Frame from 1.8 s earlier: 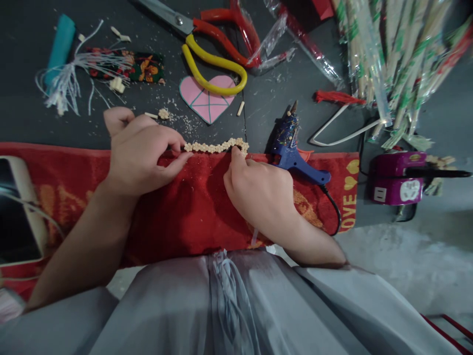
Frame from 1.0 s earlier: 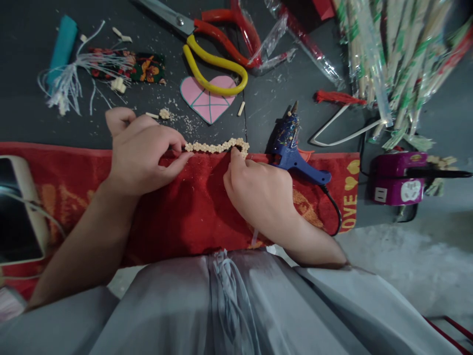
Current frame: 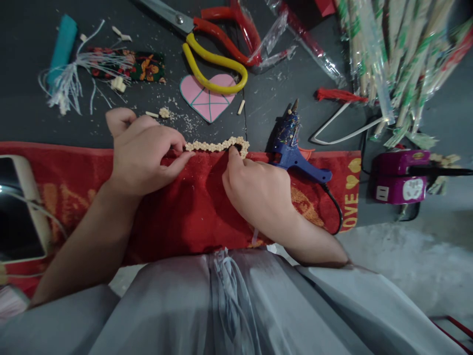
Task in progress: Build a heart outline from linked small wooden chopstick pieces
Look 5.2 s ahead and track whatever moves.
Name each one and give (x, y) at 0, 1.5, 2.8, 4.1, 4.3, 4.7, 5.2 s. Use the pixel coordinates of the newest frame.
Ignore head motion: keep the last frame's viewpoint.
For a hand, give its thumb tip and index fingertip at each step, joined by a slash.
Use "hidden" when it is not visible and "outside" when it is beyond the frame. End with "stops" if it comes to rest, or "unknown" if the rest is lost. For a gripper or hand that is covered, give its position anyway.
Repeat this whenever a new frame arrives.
right hand: (238, 167)/(234, 154) (222, 174)/(229, 187) (207, 214)/(210, 222) (227, 167)/(225, 170) (241, 161)/(242, 171) (290, 165)/(300, 151) (299, 167)/(301, 153)

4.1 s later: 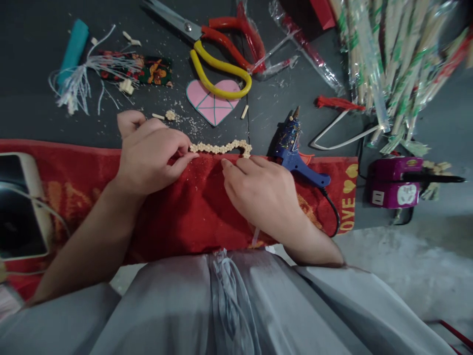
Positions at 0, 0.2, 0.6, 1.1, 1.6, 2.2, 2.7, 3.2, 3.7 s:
blue hot glue gun: (289, 153) (289, 153) (287, 152) (287, 153) (291, 125) (296, 102) stops
left hand: (196, 149)/(183, 153) (196, 151)/(184, 152) (196, 149)/(183, 151) (198, 149)/(183, 145) (197, 148)/(184, 145) (198, 151)/(190, 145) (200, 150)/(199, 144) stops
right hand: (230, 169)/(227, 171) (244, 163)/(244, 173) (290, 168)/(300, 155) (299, 171)/(301, 157) (304, 145)/(308, 128) (240, 144)/(229, 136) (239, 145)/(230, 148) (250, 136)/(232, 142) (244, 142)/(234, 147)

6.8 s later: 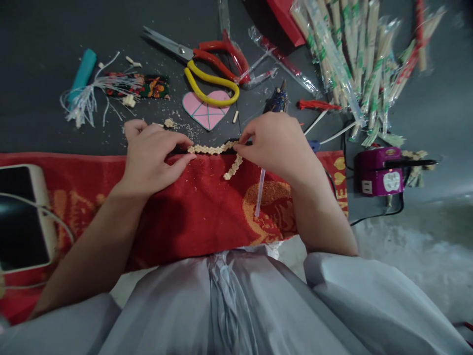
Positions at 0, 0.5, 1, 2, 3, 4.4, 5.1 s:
curved chain of small wooden pieces: (223, 148) (221, 140) (221, 140) (203, 141) (195, 143) (221, 139) (221, 140)
left hand: (197, 150)/(189, 147) (193, 144)/(188, 139) (195, 142)/(187, 134) (189, 142)/(188, 137) (184, 141)/(188, 139) (188, 143)/(188, 141) (190, 145)/(189, 142)
right hand: (242, 143)/(242, 147) (243, 133)/(241, 135) (238, 133)/(240, 139) (205, 137)/(202, 144) (203, 136)/(201, 143) (226, 187)/(216, 187) (220, 164)/(222, 167)

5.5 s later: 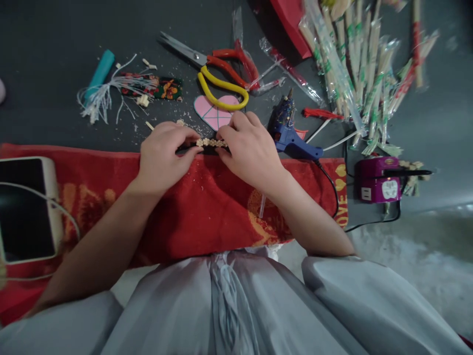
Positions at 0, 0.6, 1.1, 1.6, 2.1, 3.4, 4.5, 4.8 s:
curved chain of small wooden pieces: (220, 144) (220, 145) (217, 143) (215, 143) (228, 141) stops
right hand: (224, 144)/(220, 140) (224, 143)/(220, 141) (217, 141)/(213, 142) (215, 140)/(211, 144) (219, 202)/(227, 201) (220, 216)/(226, 216) stops

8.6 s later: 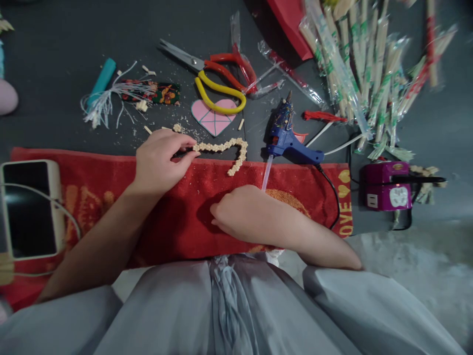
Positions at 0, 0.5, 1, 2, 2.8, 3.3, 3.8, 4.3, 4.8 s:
right hand: (217, 218)/(222, 219) (217, 218)/(222, 219) (216, 218)/(222, 219) (215, 209)/(218, 209) (224, 173)/(211, 149) (215, 176)/(199, 149) (216, 178)/(195, 154) (217, 177)/(198, 157) (217, 177)/(205, 171)

